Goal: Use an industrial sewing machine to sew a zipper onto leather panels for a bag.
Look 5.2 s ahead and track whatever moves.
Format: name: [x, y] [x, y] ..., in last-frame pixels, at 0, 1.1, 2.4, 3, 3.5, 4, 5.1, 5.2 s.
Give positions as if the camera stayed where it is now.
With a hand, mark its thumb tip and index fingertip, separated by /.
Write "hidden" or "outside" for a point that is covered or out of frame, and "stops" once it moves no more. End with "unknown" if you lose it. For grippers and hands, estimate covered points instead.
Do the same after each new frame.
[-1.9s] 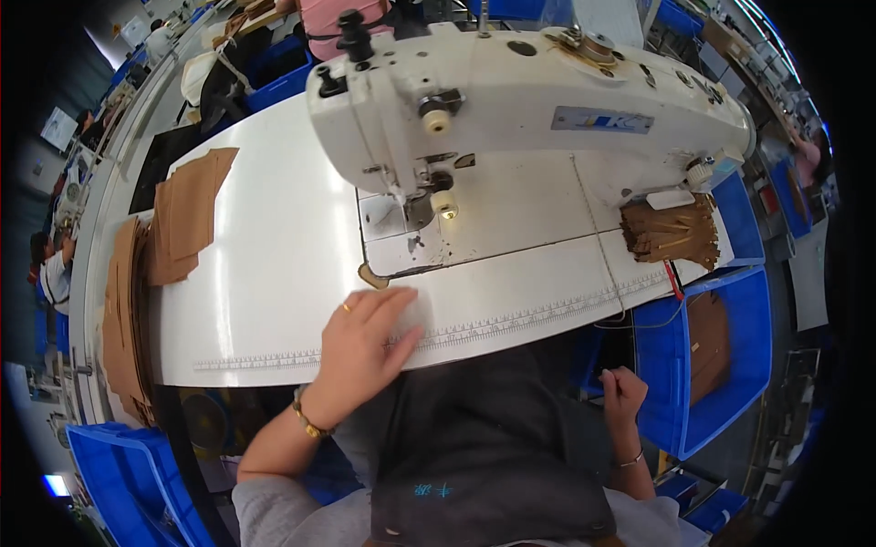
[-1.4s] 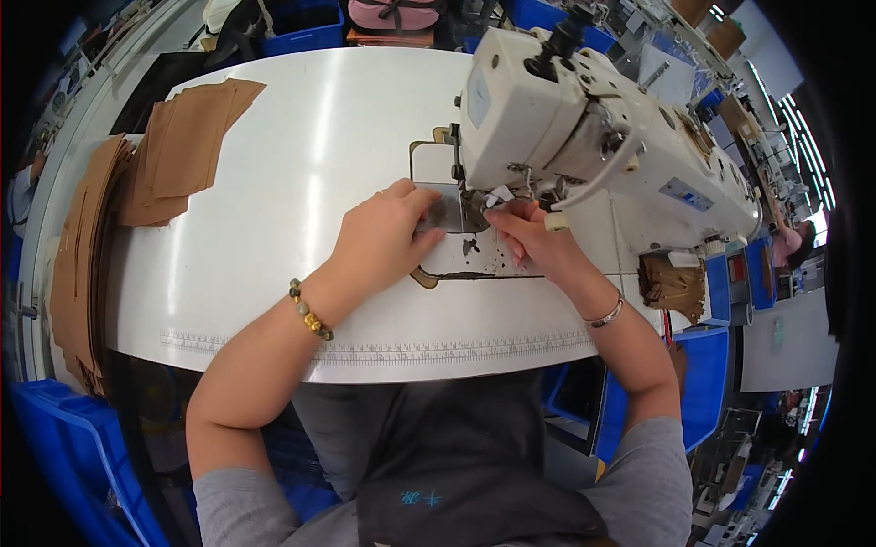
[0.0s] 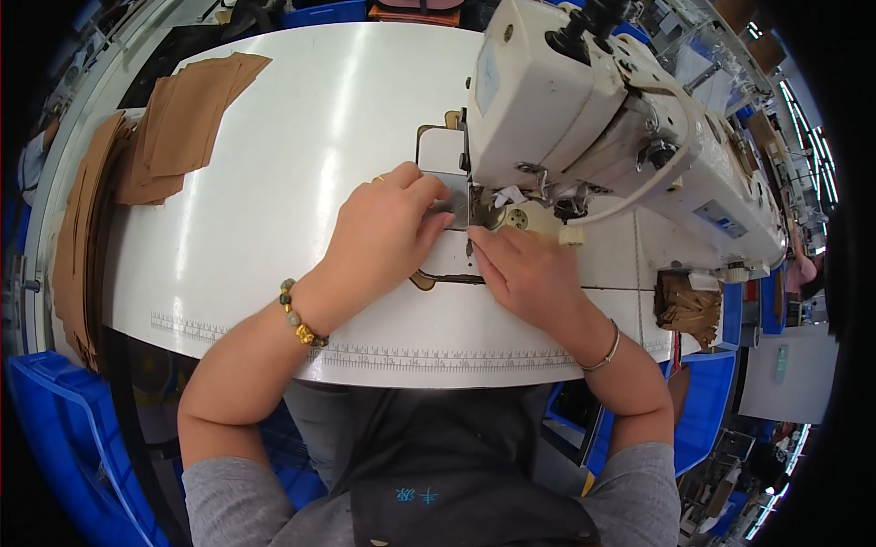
left hand: [441, 219]/[438, 202] [447, 200]/[446, 197] [447, 203]/[439, 191] [415, 194]/[419, 175] [413, 199]/[433, 156] [408, 200]/[425, 190] [403, 172]/[403, 168] [405, 173]/[407, 168]
right hand: [484, 250]/[480, 242] [501, 240]/[516, 254] [497, 247]/[511, 256] [495, 246]/[508, 254] [495, 248]/[504, 255] [484, 253]/[492, 254] [700, 321]/[702, 308] [699, 319]/[701, 306]

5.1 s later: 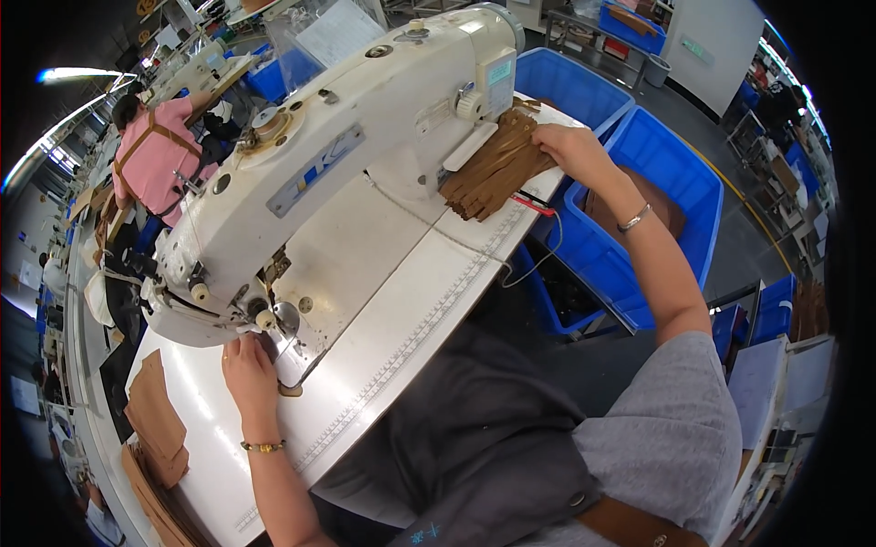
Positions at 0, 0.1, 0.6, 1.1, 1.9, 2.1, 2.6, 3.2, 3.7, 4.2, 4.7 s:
brown zipper with gold teeth: hidden [527, 147] [503, 239] [419, 364] [414, 347] [418, 350] [381, 371] [384, 358] [373, 357] [380, 350] [380, 336]
small brown rectangular panel: [156, 410] [156, 410] [156, 410] [156, 410] [150, 416] [182, 410] [340, 388] [357, 374] [361, 374] [366, 368] [364, 356]
left hand: [253, 343]/[254, 339] [254, 343]/[254, 338] [259, 350]/[258, 329] [244, 351]/[239, 341] [142, 419]/[149, 425] [162, 434]/[169, 420] [323, 434]/[329, 414] [307, 374]/[299, 353] [326, 370]/[293, 337] [329, 367]/[297, 338] [323, 361]/[294, 334]
right hand: [545, 148]/[534, 140] [543, 149]/[531, 141] [516, 210]/[490, 204] [428, 325]/[408, 328] [422, 329]/[395, 327] [422, 327]/[396, 326] [356, 365]/[331, 358] [336, 350]/[314, 335] [326, 334]/[302, 330] [331, 323]/[305, 326] [334, 310]/[298, 321]

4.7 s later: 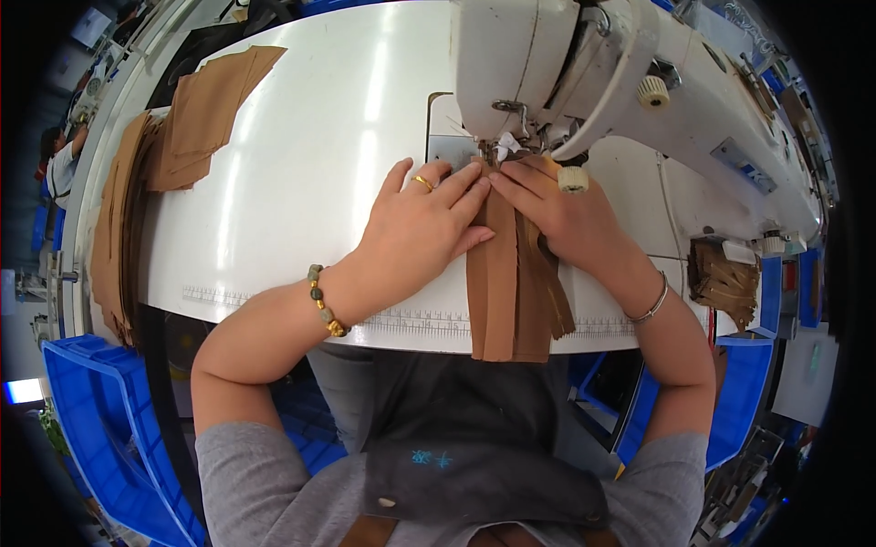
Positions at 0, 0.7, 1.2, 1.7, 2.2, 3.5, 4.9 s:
brown zipper with gold teeth: [552, 278] [542, 344] [530, 400] [509, 273] [500, 265] stops
small brown rectangular panel: [511, 271] [512, 255] [522, 255] [526, 280] [530, 276] [524, 282] [521, 274]
left hand: [479, 236]/[483, 184] [439, 365]/[465, 353] [481, 266]/[489, 205] [481, 276]/[484, 214] [476, 276]/[481, 196] [479, 283]/[480, 202] [481, 276]/[497, 199]
right hand: [535, 206]/[498, 177] [503, 380]/[482, 344] [524, 387]/[506, 347] [508, 244]/[499, 226] [505, 239]/[494, 216] [514, 242]/[504, 208] [521, 235]/[514, 202]

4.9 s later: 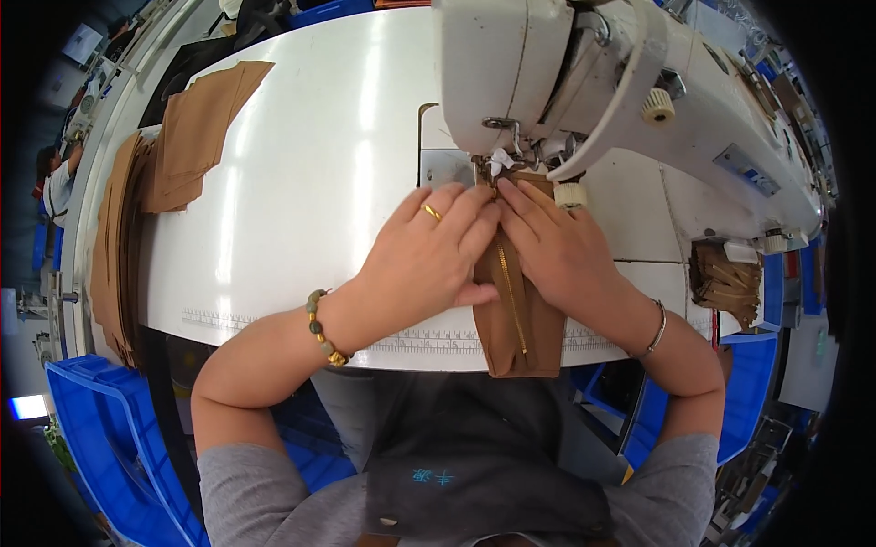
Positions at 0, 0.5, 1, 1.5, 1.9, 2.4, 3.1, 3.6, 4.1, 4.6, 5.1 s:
brown zipper with gold teeth: [505, 278] [491, 254] [493, 270] [486, 270] [490, 270] [489, 272] [491, 273] [498, 268] [497, 262] [501, 263] [504, 262]
small brown rectangular panel: [520, 287] [529, 258] [527, 265] [525, 264] [526, 264] [525, 268] [523, 289] [533, 289] [530, 282] stops
left hand: [480, 290]/[493, 213] [474, 317]/[514, 279] [464, 361]/[493, 321] [471, 359]/[491, 331] [475, 360]/[496, 333] [475, 359]/[491, 336] [490, 371]/[488, 340] outside unknown
right hand: [519, 247]/[510, 214] [505, 369]/[496, 349] [503, 374]/[504, 366] [494, 376]/[490, 370] [494, 378]/[491, 373] [483, 392]/[496, 379] [487, 276]/[482, 214] [496, 295]/[486, 211] [499, 291]/[489, 209] [500, 287]/[492, 206] [502, 286]/[494, 204]

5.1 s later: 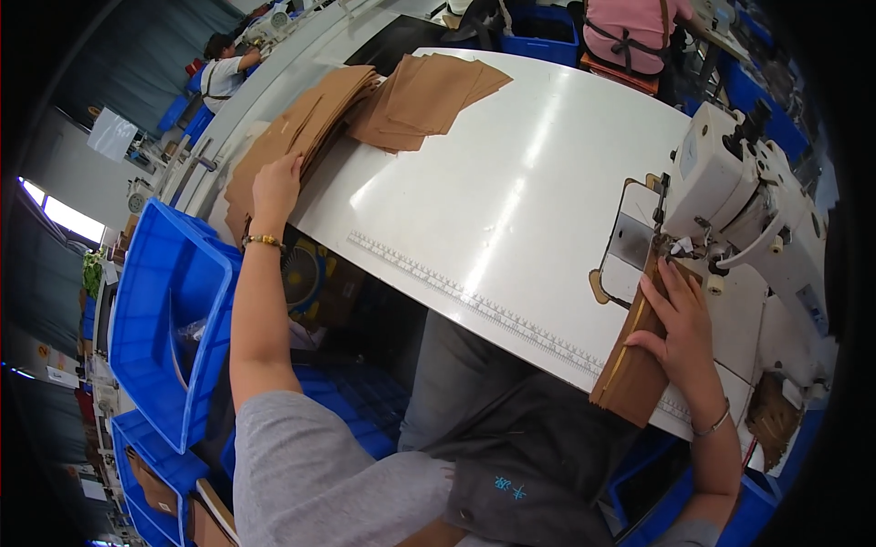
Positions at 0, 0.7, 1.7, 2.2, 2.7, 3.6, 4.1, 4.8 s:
brown zipper with gold teeth: [635, 325] [627, 327] hidden hidden hidden [609, 354] [623, 334] [628, 331]
small brown rectangular panel: [646, 349] [643, 352] [638, 396] [642, 404] [641, 406] [653, 395] hidden hidden
large brown leather panel with slot: [290, 139] [302, 114] [571, 366] [584, 352] [581, 348] [589, 329] [595, 327] [603, 321]
left hand: [298, 159]/[297, 155] [290, 139]/[292, 122] [597, 357]/[622, 294] [620, 328]/[642, 276] [624, 317]/[642, 271] [634, 242]/[640, 232] [609, 294]/[620, 240] [615, 309]/[637, 263]
right hand: [625, 344]/[647, 277] [621, 343]/[643, 279] [640, 325]/[643, 294] [640, 329]/[643, 288] [639, 336]/[649, 295] [646, 332]/[650, 304] [641, 335]/[643, 283] [625, 354]/[644, 295]

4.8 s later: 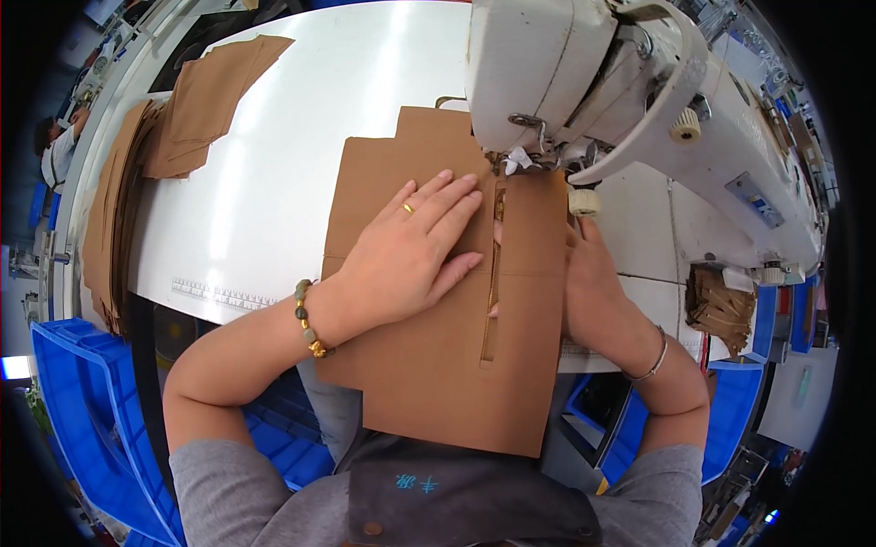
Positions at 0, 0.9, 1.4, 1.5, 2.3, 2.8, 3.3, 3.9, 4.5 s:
large brown leather panel with slot: [452, 280] [456, 286] [453, 304] [455, 305] [455, 283] [454, 286] [456, 286] [452, 289] [447, 290]
left hand: [469, 257]/[477, 196] [473, 271]/[487, 203] [477, 307]/[474, 221] [478, 305]/[477, 219] [480, 266]/[497, 206] [477, 268]/[494, 211] [474, 268]/[496, 211] [471, 268]/[497, 212] [471, 260]/[496, 216]

